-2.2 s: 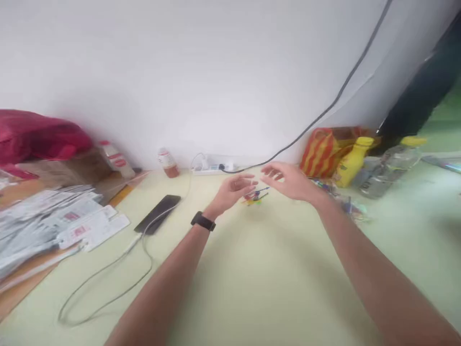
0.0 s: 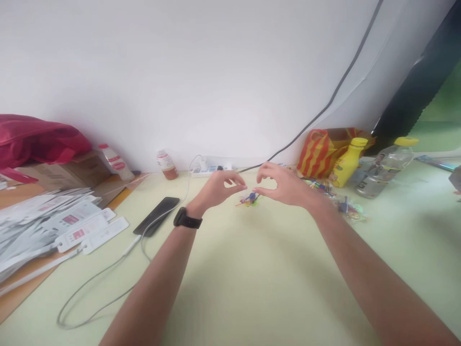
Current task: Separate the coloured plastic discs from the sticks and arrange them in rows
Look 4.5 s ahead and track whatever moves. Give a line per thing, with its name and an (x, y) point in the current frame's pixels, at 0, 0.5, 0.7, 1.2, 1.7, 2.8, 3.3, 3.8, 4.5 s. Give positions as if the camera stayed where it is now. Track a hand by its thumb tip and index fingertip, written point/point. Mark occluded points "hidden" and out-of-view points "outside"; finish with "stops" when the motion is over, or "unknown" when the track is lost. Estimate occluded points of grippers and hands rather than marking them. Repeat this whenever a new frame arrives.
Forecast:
clear zip bag of coloured sticks and discs: (250, 198) (250, 205) (249, 204) (248, 204) (247, 193) (248, 191) stops
left hand: (249, 186)/(246, 189) (256, 191)/(252, 193) (255, 191)/(250, 193) (247, 192)/(241, 192) (238, 180)/(237, 179) (238, 178)/(235, 177) (234, 176)/(236, 176) (237, 177)/(236, 176) (237, 178)/(236, 176)
right hand: (256, 190)/(260, 187) (253, 206)/(249, 198) (252, 207)/(251, 201) (259, 190)/(265, 192) (258, 175)/(262, 177) (258, 176)/(257, 173) (263, 172)/(260, 173) (258, 176)/(258, 170) (262, 173)/(258, 177)

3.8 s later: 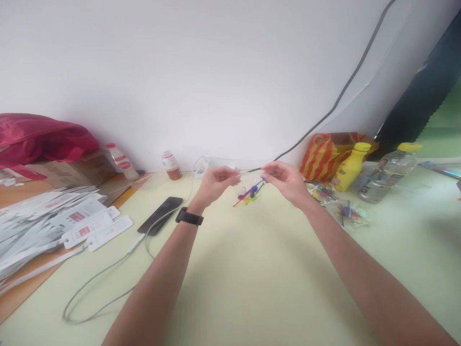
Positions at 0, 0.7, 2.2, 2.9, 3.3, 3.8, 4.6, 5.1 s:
clear zip bag of coloured sticks and discs: (249, 191) (250, 191) (260, 216) (339, 240) stops
left hand: (241, 178)/(239, 177) (241, 179)/(240, 178) (244, 205)/(240, 208) (236, 206)/(237, 202) (251, 196)/(254, 192) (252, 204)/(251, 195) unknown
right hand: (262, 178)/(262, 172) (266, 175)/(262, 179) (264, 200)/(277, 208) (257, 240)/(252, 230) (248, 209)/(246, 199) (247, 210)/(250, 196) stops

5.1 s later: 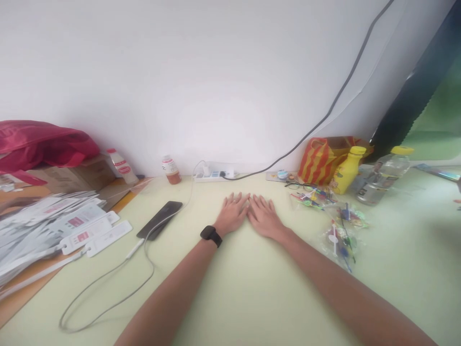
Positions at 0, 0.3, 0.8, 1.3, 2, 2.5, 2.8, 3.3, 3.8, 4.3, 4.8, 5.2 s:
clear plastic bag: (310, 199) (310, 199) (310, 199) (310, 199) (310, 199) (305, 199) (304, 199) (271, 200) (241, 193) (253, 192) (280, 173) (278, 177)
white plastic disc: hidden hidden hidden hidden hidden hidden hidden hidden hidden (217, 228) (215, 229) (211, 219)
left hand: (250, 206)/(250, 196) (248, 208)/(244, 196) (247, 207)/(242, 195) (248, 206)/(240, 190) (253, 210)/(241, 191) (250, 210)/(242, 198) (246, 212)/(241, 200) (239, 202)/(235, 198) (238, 193)/(241, 189) (221, 171)/(227, 176) (220, 227)/(215, 222) (214, 218)/(215, 212)
right hand: (248, 212)/(249, 198) (249, 210)/(254, 199) (249, 210)/(254, 197) (247, 208)/(253, 191) (247, 213)/(256, 187) (290, 191)/(296, 190) (309, 195)/(314, 192) (283, 203)/(280, 190) (244, 184)/(234, 182) (262, 177)/(261, 171) (282, 179)/(283, 176) (230, 211)/(225, 205)

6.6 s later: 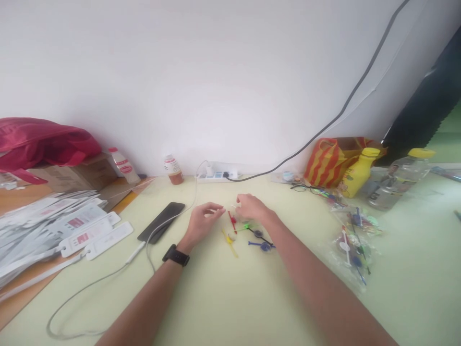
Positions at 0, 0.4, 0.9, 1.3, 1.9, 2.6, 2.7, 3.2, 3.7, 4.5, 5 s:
red plastic disc: (233, 220) (230, 206) (224, 208) (226, 208) (231, 212) hidden hidden hidden (229, 211) stops
red plastic stick: (233, 222) (230, 217) (222, 200) (229, 201) (242, 206) hidden hidden hidden hidden hidden hidden
green plastic disc: (246, 226) (246, 226) (246, 226) (246, 226) (246, 226) (233, 215) (232, 215) (225, 210) (221, 221) (220, 218) (220, 216)
green plastic stick: (242, 229) (242, 229) (242, 229) (242, 229) (242, 229) (233, 213) (232, 212) (228, 205) (238, 210) hidden hidden
yellow plastic disc: (229, 240) (229, 240) (229, 240) (229, 240) (229, 240) (229, 240) (229, 240) (229, 240) (229, 240) (229, 199) (227, 207)
yellow plastic stick: (231, 245) (231, 245) (231, 245) (231, 245) (231, 245) (231, 245) (231, 245) (231, 245) (231, 245) (230, 202) (231, 202)
left hand: (225, 209)/(223, 210) (219, 208)/(219, 208) (225, 205)/(225, 203) (228, 211)/(229, 209) (229, 216)/(232, 214) (227, 213)/(226, 212) (227, 214)/(225, 215) (226, 216)/(226, 215) (220, 224)/(217, 225) (228, 210)/(228, 198) (230, 212)/(230, 210)
right hand: (237, 208)/(237, 204) (230, 218)/(229, 213) (223, 207)/(224, 203) (227, 206)/(228, 204) (241, 219)/(237, 216) (222, 211)/(226, 208) (223, 212)/(224, 210) (223, 213)/(225, 212) (235, 217)/(238, 216) (225, 197)/(224, 200) (229, 212)/(229, 208)

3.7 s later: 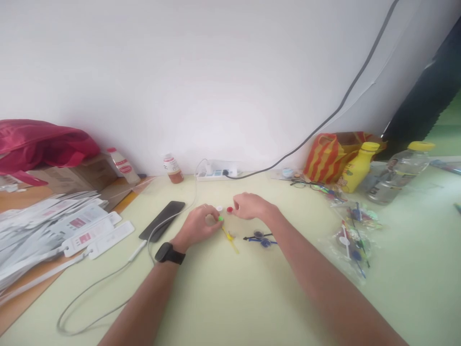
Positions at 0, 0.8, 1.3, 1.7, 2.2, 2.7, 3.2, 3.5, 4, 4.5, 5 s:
yellow plastic disc: (230, 237) (228, 196) (227, 205) (234, 221) (229, 213) stops
yellow plastic stick: (232, 241) (229, 200) (230, 200) (242, 199) (245, 209) (245, 209) (245, 209) (245, 209) (245, 209) hidden hidden
black plastic disc: (258, 235) (258, 235) (258, 235) (258, 235) (257, 228) (232, 204) (227, 207) (226, 225) (224, 223) (221, 221) (218, 219)
black plastic stick: (257, 236) (257, 236) (257, 236) (257, 236) (257, 228) (235, 209) (231, 212) (246, 195) (249, 203) hidden hidden
blue plastic disc: (266, 242) (266, 242) (266, 242) (266, 242) (266, 242) (266, 242) (266, 242) (266, 242) (264, 240) (239, 200) (230, 207)
blue plastic stick: (263, 241) (263, 241) (263, 241) (263, 241) (263, 241) (263, 241) (263, 241) (263, 241) (265, 240) (240, 203) (231, 208)
left hand: (220, 221)/(217, 223) (228, 208)/(227, 196) (230, 209)/(230, 208) (235, 226)/(234, 223) (229, 217)/(232, 212) (231, 212)/(232, 201) (227, 212)/(228, 209) (225, 229)/(224, 227) (232, 222)/(237, 208) (224, 208)/(228, 194) (231, 212)/(232, 208)
right hand: (235, 215)/(238, 213) (225, 195)/(223, 198) (228, 210)/(229, 206) (243, 208)/(240, 201) (259, 241)/(258, 227) (219, 212)/(228, 205) (225, 208)/(228, 207) (245, 202)/(243, 200) (269, 253)/(266, 238) (228, 213)/(238, 201) (230, 210)/(231, 207)

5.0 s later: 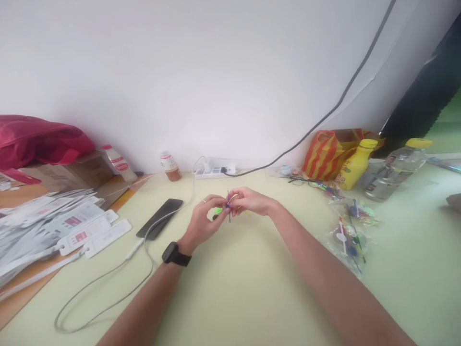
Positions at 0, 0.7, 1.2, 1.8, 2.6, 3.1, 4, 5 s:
clear zip bag of coloured sticks and discs: (347, 242) (347, 242) (347, 242) (347, 242) (347, 242) (347, 242) (347, 242) (333, 254)
black plastic stick: hidden hidden (234, 204) (232, 216) hidden hidden (231, 215) (231, 215)
blue plastic disc: (228, 205) (225, 219) stops
blue plastic stick: (229, 206) (240, 213) (239, 216) (229, 222) stops
left hand: (229, 209)/(230, 205) (228, 224)/(224, 225) (227, 213)/(229, 201) (217, 210)/(223, 204) (216, 209)/(220, 203) (217, 211)/(221, 205) (225, 207)/(230, 198) (259, 187)/(260, 189)
right hand: (228, 208)/(228, 204) (233, 205)/(239, 195) (233, 211)/(236, 207) (227, 213)/(226, 209) (224, 210)/(225, 210) (222, 215)/(225, 211) (304, 211)/(314, 212) (336, 228)/(334, 236)

